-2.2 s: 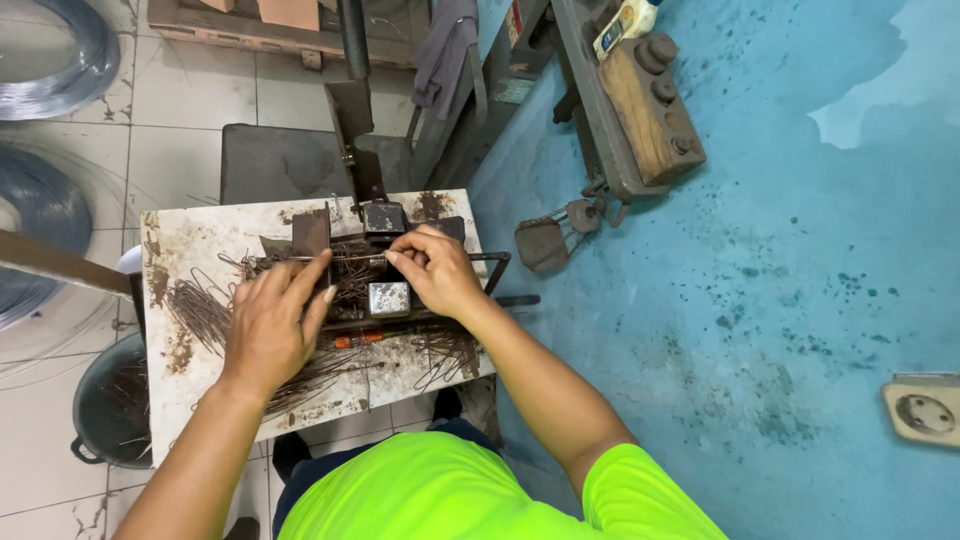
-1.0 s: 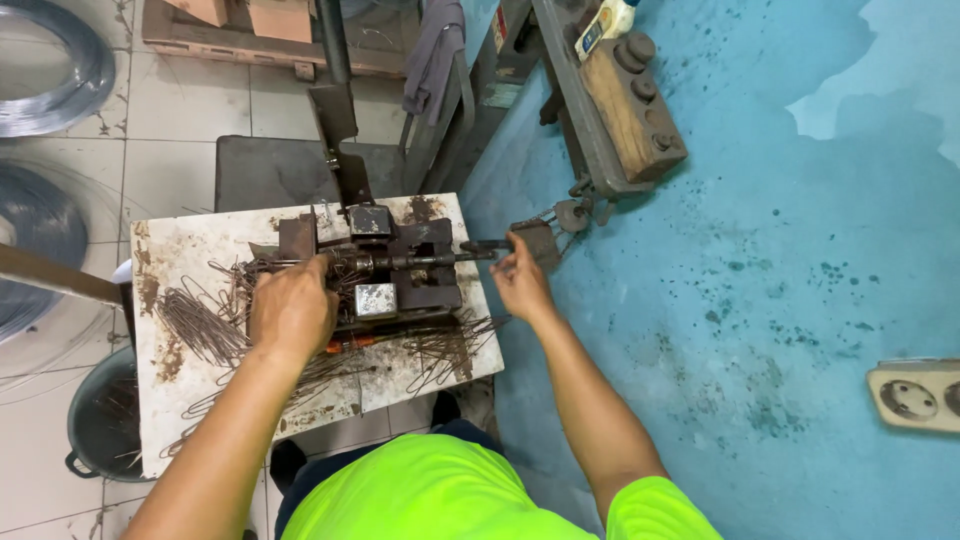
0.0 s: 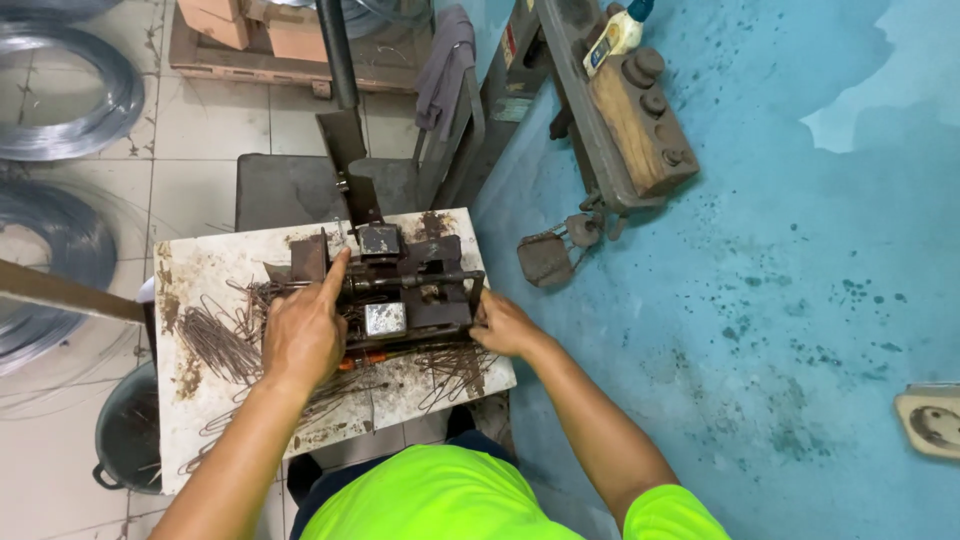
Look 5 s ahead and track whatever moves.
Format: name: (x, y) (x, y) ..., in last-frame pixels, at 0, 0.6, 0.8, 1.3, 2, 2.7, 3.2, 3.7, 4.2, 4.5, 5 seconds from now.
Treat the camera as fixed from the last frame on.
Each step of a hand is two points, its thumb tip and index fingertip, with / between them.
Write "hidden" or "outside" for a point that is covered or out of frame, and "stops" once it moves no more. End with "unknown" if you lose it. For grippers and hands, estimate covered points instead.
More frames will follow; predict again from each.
black metal hand crank: (477, 294) (487, 325) (503, 321) (476, 227) (494, 238) (495, 273) (476, 290) (480, 218) (482, 311) (494, 286) (513, 313)
hinged metal lever with black handle: (345, 117) (344, 107) (349, 117) (392, 303) (394, 308) (395, 307) (395, 303) (394, 304) (396, 302) (396, 305) (371, 212)
left hand: (329, 322)/(337, 258) (352, 58)/(298, 25) (376, 64)/(353, 67) (444, 380)/(424, 376) (439, 361)/(415, 378) (437, 362)/(415, 378) (437, 356)/(415, 377) (437, 357)/(420, 372) (442, 365)/(420, 373) (443, 369)/(421, 374) (413, 181)/(366, 167)
right hand: (470, 340)/(481, 319) (500, 386)/(495, 364) (532, 380)/(517, 364) (481, 189)/(483, 166) (533, 230)/(542, 212) (550, 314)/(541, 289) (484, 336)/(495, 331) (505, 186)/(500, 170) (514, 378)/(511, 369) (521, 324)/(531, 317) (512, 348)/(533, 370)

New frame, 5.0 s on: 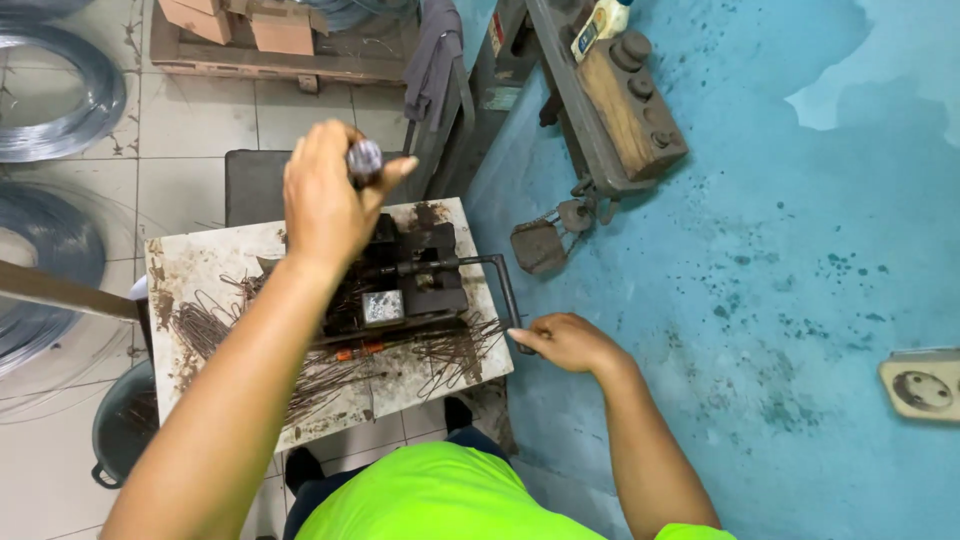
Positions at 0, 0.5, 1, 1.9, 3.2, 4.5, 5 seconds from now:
black metal hand crank: (509, 297) (495, 293) (473, 266) (473, 266) (473, 266) (473, 266) (488, 260)
hinged metal lever with black handle: (365, 202) (335, 108) stops
thin looped copper-colored wire: hidden hidden hidden hidden (376, 310) (345, 273) (348, 273)
left hand: (405, 170)/(358, 157) (344, 143)/(311, 92) (247, 327)/(234, 323) (233, 397)/(228, 401) (326, 318)/(326, 314) (342, 301)/(333, 287) (325, 300)/(330, 286)
right hand: (508, 334)/(530, 355) (484, 343)/(500, 319) (446, 352)/(455, 338) (417, 390)/(420, 373) (427, 319)/(423, 316) (342, 347)/(344, 330) (483, 292)/(484, 252)

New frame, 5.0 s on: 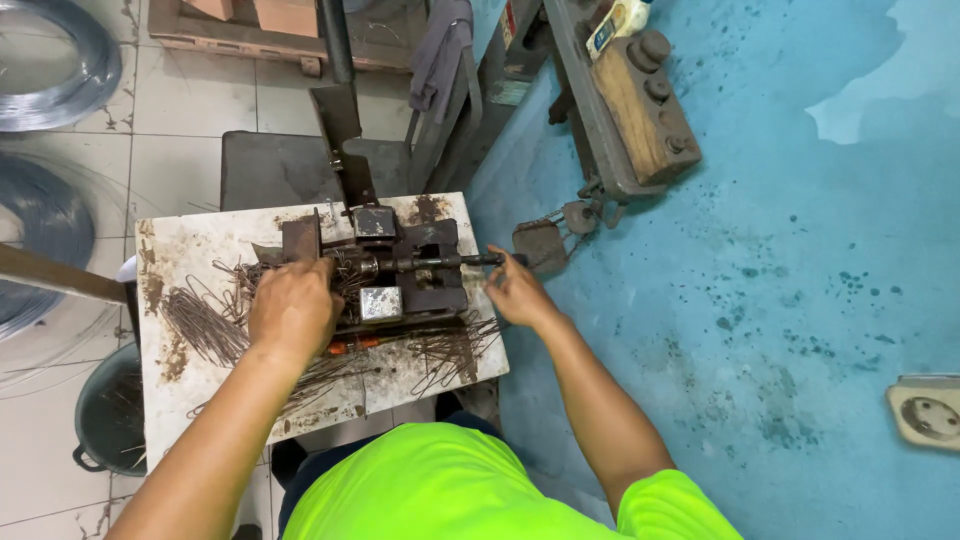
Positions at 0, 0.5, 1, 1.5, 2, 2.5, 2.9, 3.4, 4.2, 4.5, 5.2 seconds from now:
black metal hand crank: (492, 260) (469, 238) (474, 277) (503, 306) (475, 208) (492, 297) (470, 218) (499, 255) (499, 266) (468, 224) (506, 283)
hinged metal lever with black handle: (339, 93) (339, 93) (339, 93) (340, 85) (386, 274) (392, 293) (391, 290) (389, 290) (389, 289) (388, 291) (382, 265)
thin looped copper-colored wire: (348, 266) (339, 253) (337, 238) hidden hidden hidden hidden hidden hidden hidden hidden
left hand: (323, 293)/(329, 278) (325, 303)/(333, 246) (337, 296)/(328, 234) (367, 31)/(350, 9) (450, 341)/(420, 351) (438, 355)/(415, 369) (441, 351)/(416, 366) (438, 352)/(417, 367) (437, 350)/(414, 368) (439, 353)/(417, 368) (441, 295)/(418, 311)
right hand: (485, 292)/(488, 250) (476, 280)/(471, 229) (465, 332)/(471, 292) (531, 364)/(516, 345) (485, 168)/(484, 150) (526, 357)/(520, 343) (475, 189)/(477, 181) (554, 292)/(546, 271) (545, 310)/(538, 298) (473, 208)/(472, 195) (506, 327)/(526, 355)

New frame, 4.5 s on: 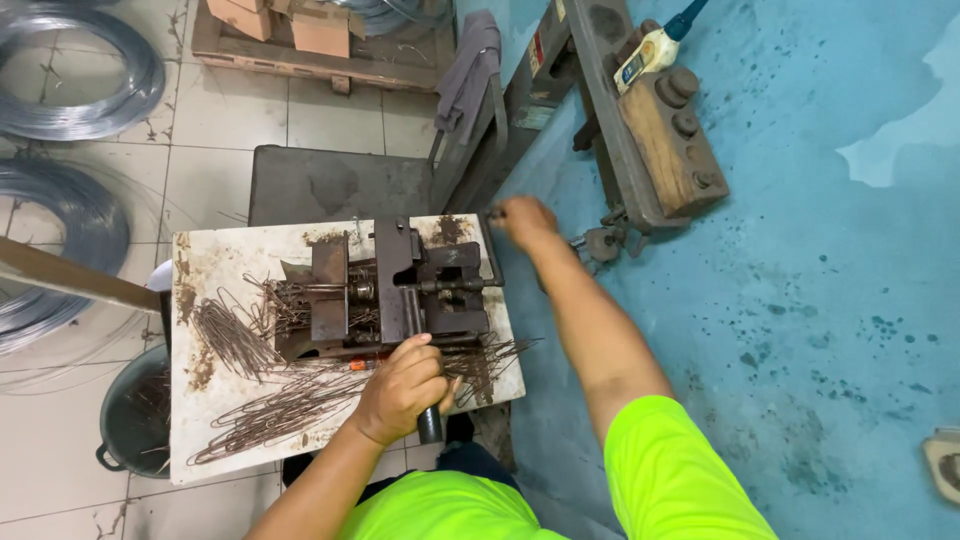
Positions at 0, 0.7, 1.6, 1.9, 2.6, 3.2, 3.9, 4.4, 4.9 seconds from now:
black metal hand crank: (490, 247) (533, 315) (512, 296) stops
hinged metal lever with black handle: (411, 312) (408, 288) (374, 121) stops
thin looped copper-colored wire: hidden hidden hidden hidden hidden (307, 388) (378, 317) (375, 286) (371, 284)
left hand: (459, 378)/(437, 392) (465, 323)/(442, 337) (358, 242)/(360, 210) (374, 298)/(370, 274) (276, 420)/(269, 410) (266, 410)/(256, 398) (329, 333)/(330, 325) (356, 326)/(354, 287) (363, 311)/(357, 292)
right hand: (494, 230)/(495, 217) (526, 353)/(544, 381) (502, 345)/(510, 316) (469, 366)/(467, 358) (352, 392)/(345, 389) (348, 377)/(344, 374) (438, 314)/(436, 309) (405, 284)/(405, 282) (360, 351)/(363, 338)

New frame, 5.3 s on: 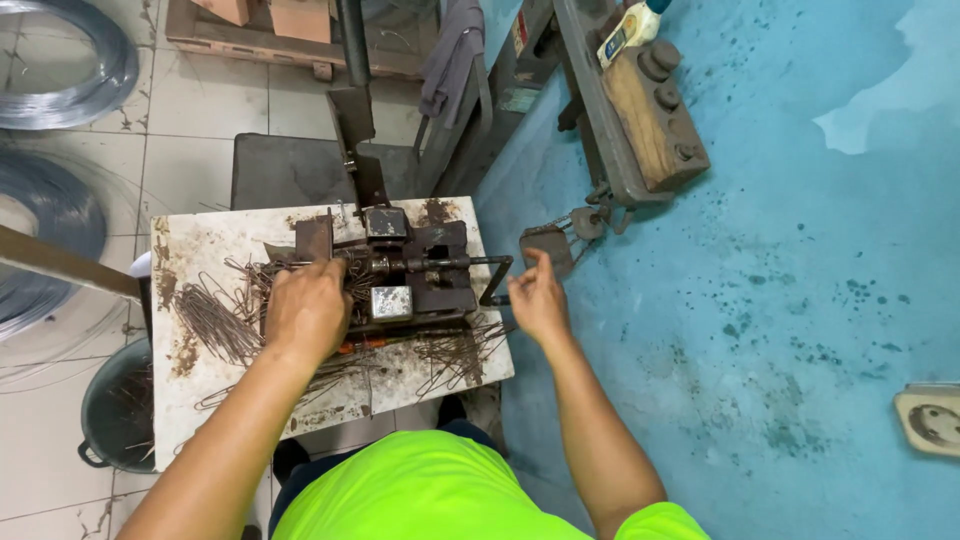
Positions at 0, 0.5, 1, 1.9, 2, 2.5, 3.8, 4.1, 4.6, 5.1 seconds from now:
black metal hand crank: (497, 280) (483, 266) (482, 282) (528, 266) (513, 220) (480, 275) (484, 209) (484, 281) (482, 216) (506, 292)
hinged metal lever with black handle: (355, 96) (355, 96) (355, 96) (364, 148) (387, 244) (399, 288) stops
left hand: (344, 300)/(341, 275) (334, 303)/(340, 251) (340, 300)/(351, 245) (417, 119)/(396, 120) (447, 272)/(431, 275) (451, 358)/(435, 361) (448, 352)/(427, 368) stops
right hand: (509, 284)/(524, 256) (480, 275)/(475, 263) (488, 314)/(487, 299) (553, 285)/(552, 262) (540, 201)/(550, 183) (501, 313)/(484, 292) (499, 170)/(504, 150) (494, 343)/(496, 328) (492, 188)/(490, 173) (545, 350)/(537, 338)

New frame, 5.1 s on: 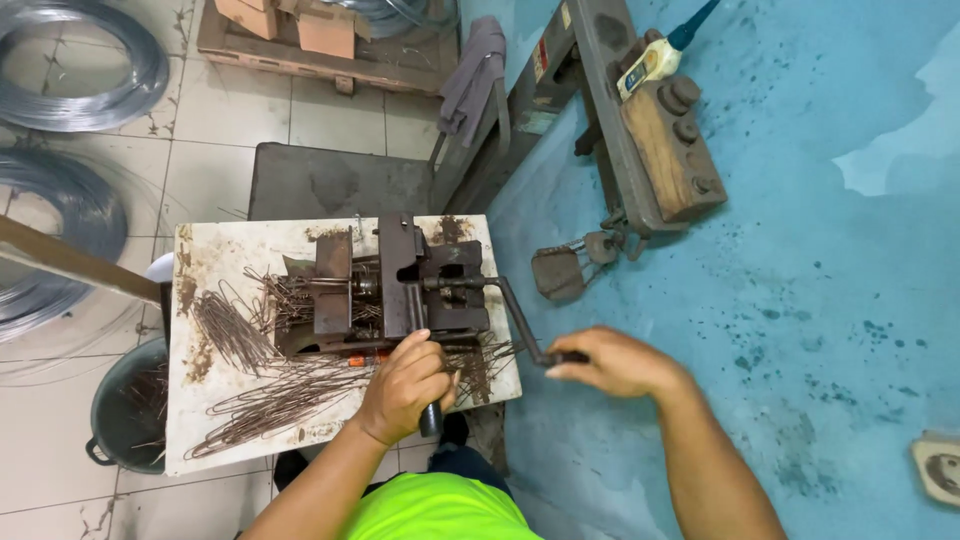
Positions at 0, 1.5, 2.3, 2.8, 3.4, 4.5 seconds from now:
black metal hand crank: (521, 320) (529, 326) (503, 305) stops
hinged metal lever with black handle: (415, 309) (381, 118) stops
left hand: (459, 376)/(442, 387) (370, 246)/(378, 240) (290, 353)/(282, 341) (284, 398)/(283, 390) (280, 391)/(278, 384) (229, 404)/(225, 400)
right hand: (556, 378)/(548, 365) (540, 379)/(539, 364) (435, 406)/(431, 386) (364, 387)/(366, 387) (353, 387)/(351, 385) (374, 388)/(353, 383)

